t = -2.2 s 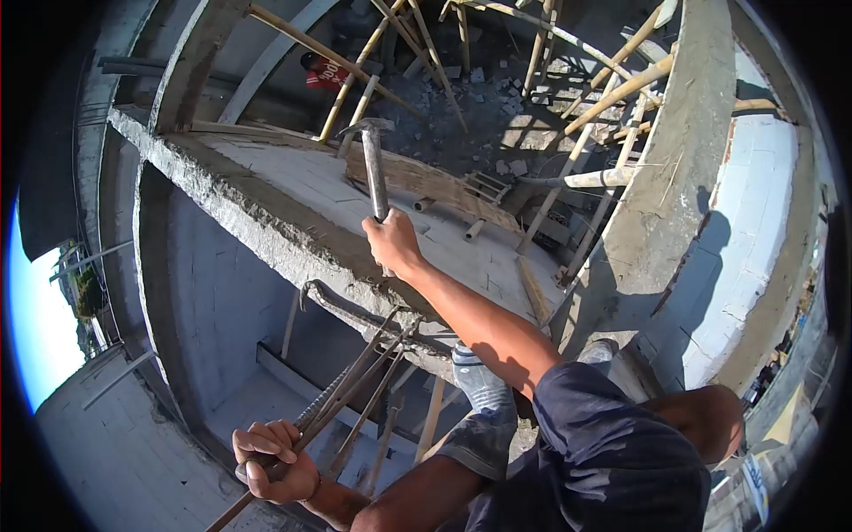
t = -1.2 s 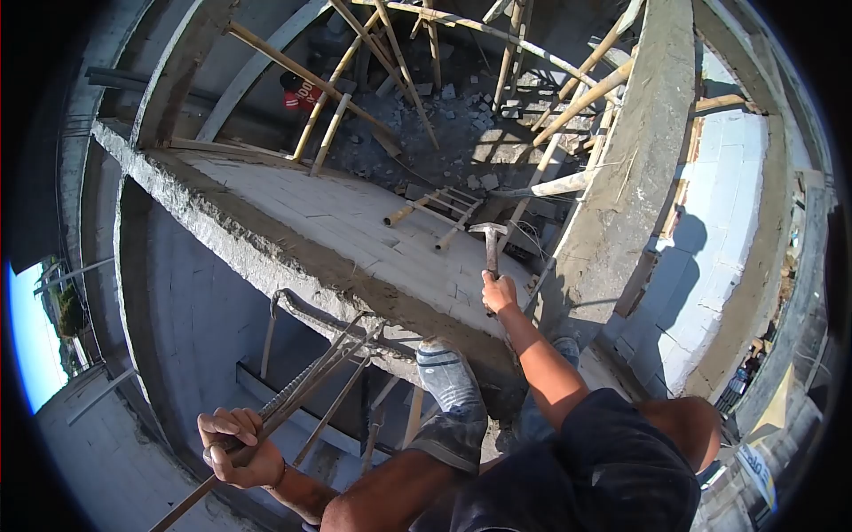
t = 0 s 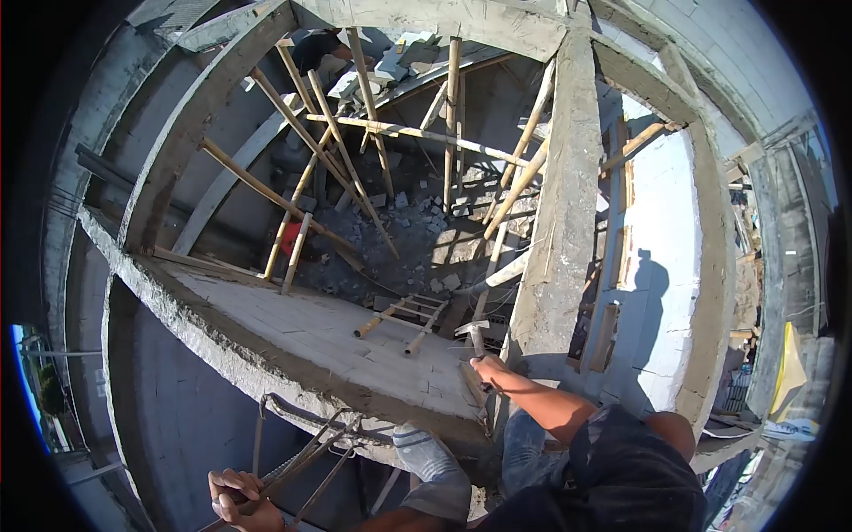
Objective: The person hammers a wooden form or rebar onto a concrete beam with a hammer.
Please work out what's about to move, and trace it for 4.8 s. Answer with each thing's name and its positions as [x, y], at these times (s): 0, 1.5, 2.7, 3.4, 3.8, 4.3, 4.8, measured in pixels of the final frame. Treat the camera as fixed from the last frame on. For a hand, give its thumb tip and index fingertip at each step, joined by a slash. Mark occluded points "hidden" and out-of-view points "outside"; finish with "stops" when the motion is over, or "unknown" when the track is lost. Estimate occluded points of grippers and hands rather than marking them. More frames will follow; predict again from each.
claw hammer: [479, 350] [432, 360] [708, 362] [697, 462] [736, 451] [814, 304] hidden
ribbed steel crowbar: [264, 483] [363, 434] [676, 378] [702, 443] [710, 471] [728, 505] hidden
left hand: [220, 496]/[237, 488] [302, 422]/[340, 411] [126, 531]/outside outside/[237, 521] [227, 531]/[238, 529] [239, 519]/[246, 518] [220, 524]/[223, 517]
right hand: [468, 358]/[477, 370] [434, 441]/[446, 393] [689, 400]/[700, 391] [712, 483]/[724, 475] [715, 503]/[727, 495] outside/[725, 527] unknown

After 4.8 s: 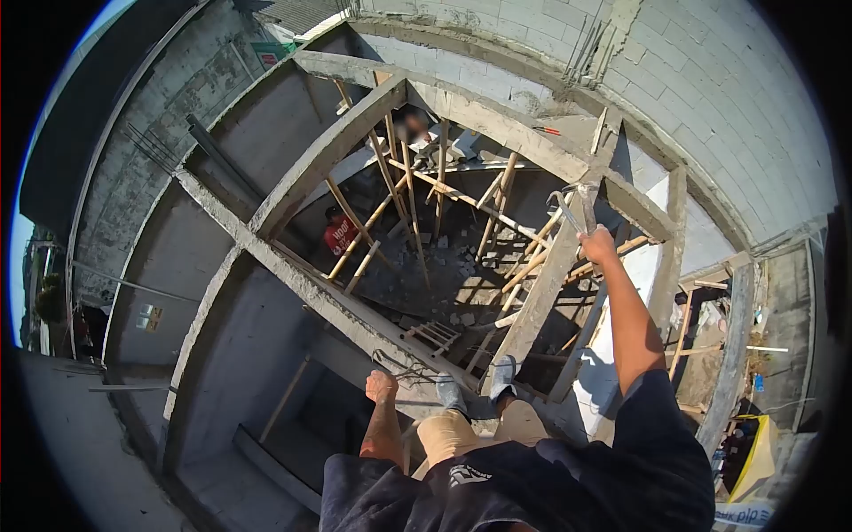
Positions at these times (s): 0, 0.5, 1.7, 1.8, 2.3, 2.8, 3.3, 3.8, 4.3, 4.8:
claw hammer: [586, 219] hidden [624, 387] [625, 357] [620, 271] [632, 400] [640, 389] [674, 341] [719, 281] [702, 291]
ribbed steel crowbar: [572, 219] hidden [612, 391] [614, 360] [606, 273] [620, 400] [629, 387] [664, 338] [726, 290] [710, 295]
left hand: [386, 377]/[382, 378] [389, 375]/[385, 382] [368, 382]/[370, 385] [369, 383]/[370, 385] [365, 384]/[367, 388] [357, 387]/[357, 389] [357, 385]/[350, 391] [396, 342]/[380, 352] [491, 231]/[477, 235] [445, 256]/[434, 269]
right hand: [577, 242]/[594, 239] [570, 450]/[580, 453] [614, 392]/[617, 398] [615, 364]/[619, 370] [615, 286]/[623, 281] [622, 405]/[628, 412] [629, 392]/[632, 402] [664, 343]/[663, 353] [716, 287]/[713, 295] [700, 289]/[699, 297]

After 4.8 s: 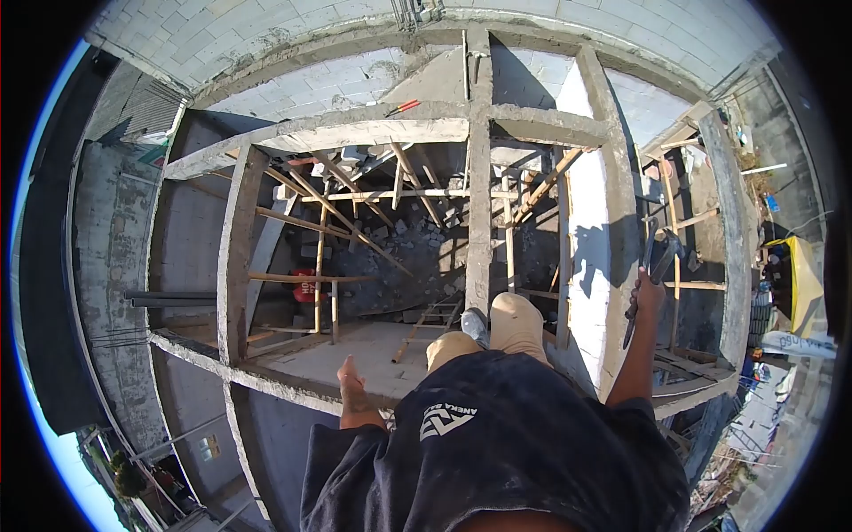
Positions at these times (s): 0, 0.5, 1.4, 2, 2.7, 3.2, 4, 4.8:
claw hammer: [644, 270] [613, 273] [649, 88] [553, 39] [424, 106] [432, 136] [423, 142] [412, 144]
ribbed steel crowbar: [658, 273] [624, 274] [663, 93] [541, 40] [436, 88] [436, 126] [428, 131] [414, 138]
red-handled pincers: [403, 108] [403, 108] [403, 108] [403, 108] [403, 108] [404, 118] [386, 88] [353, 118]
left hand: [344, 352]/[346, 361] [239, 278]/[245, 286] [239, 224]/[246, 229] [425, 105]/[425, 121] [417, 104]/[419, 106] [428, 136]/[429, 142] [420, 136]/[419, 141] [406, 146]/[407, 148]
right hand: [641, 268]/[641, 280] [607, 269]/[607, 280] [646, 94]/[648, 104] [545, 45]/[550, 49] [432, 79]/[422, 83] [409, 119]/[403, 115] [392, 87]/[390, 83] [358, 120]/[356, 112]

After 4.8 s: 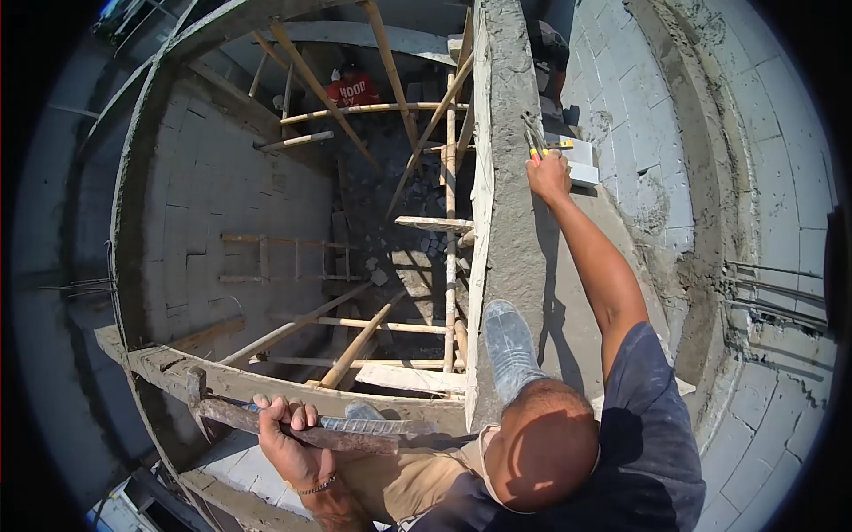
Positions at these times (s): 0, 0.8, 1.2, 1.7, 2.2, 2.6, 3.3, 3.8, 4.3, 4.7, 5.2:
claw hammer: [273, 426] [409, 330] [416, 286] [502, 239] [550, 279] [556, 276] [521, 265] [519, 266] [525, 255] [565, 266] [564, 249]
ribbed steel crowbar: [313, 422] [430, 347] [400, 290] [427, 275] [465, 288] [451, 315] [418, 333] [423, 349] [417, 296] [434, 274] [464, 221]
left hand: [274, 402]/[268, 405] [426, 319]/[413, 322] [436, 288]/[425, 298] [470, 278]/[450, 289] [489, 297]/[459, 300] [487, 300]/[466, 297] [440, 337]/[434, 347] [398, 318]/[406, 336] [435, 289]/[444, 311] [456, 258]/[456, 281] [489, 207]/[486, 230]
right hand: [530, 164]/[553, 158] [481, 280]/[479, 274] [454, 345]/[443, 306] [513, 290]/[517, 284] [550, 312]/[555, 310] [558, 312]/[563, 310] [526, 294]/[533, 295] [520, 290]/[529, 291] [521, 278]/[528, 279] [554, 298]/[559, 293] [555, 282]/[557, 279]

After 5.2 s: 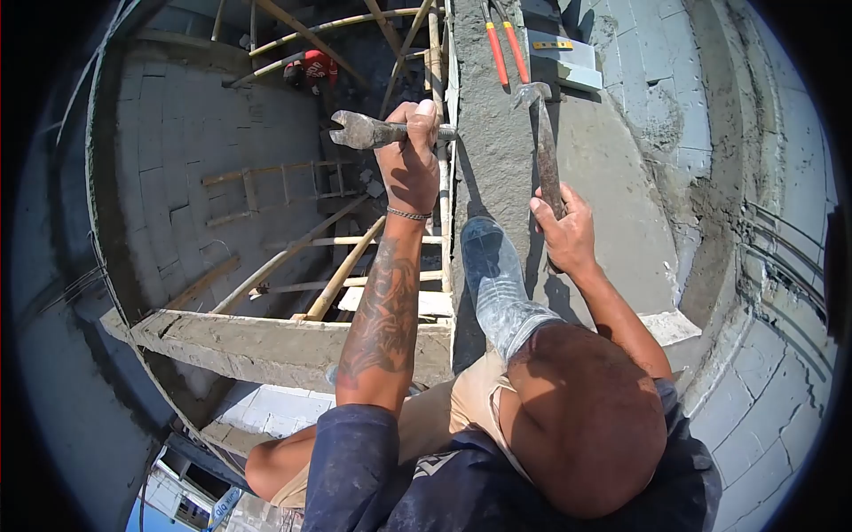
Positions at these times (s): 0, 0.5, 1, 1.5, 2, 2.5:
claw hammer: [547, 160] [552, 166] [785, 110] [602, 112] [705, 95] [668, 133]
ribbed steel crowbar: [393, 132] [411, 78] [461, 88] [476, 97] [480, 106] [468, 101]
left hand: [425, 109]/[425, 140] [447, 67]/[439, 104] [478, 85]/[481, 84] [493, 89]/[490, 88] [488, 95]/[487, 102] [475, 100]/[475, 97]
right hand: [535, 202]/[540, 197] [546, 198]/[552, 182] [711, 205]/[668, 171] [631, 169]/[641, 180] [672, 148]/[666, 179] [598, 158]/[602, 182]

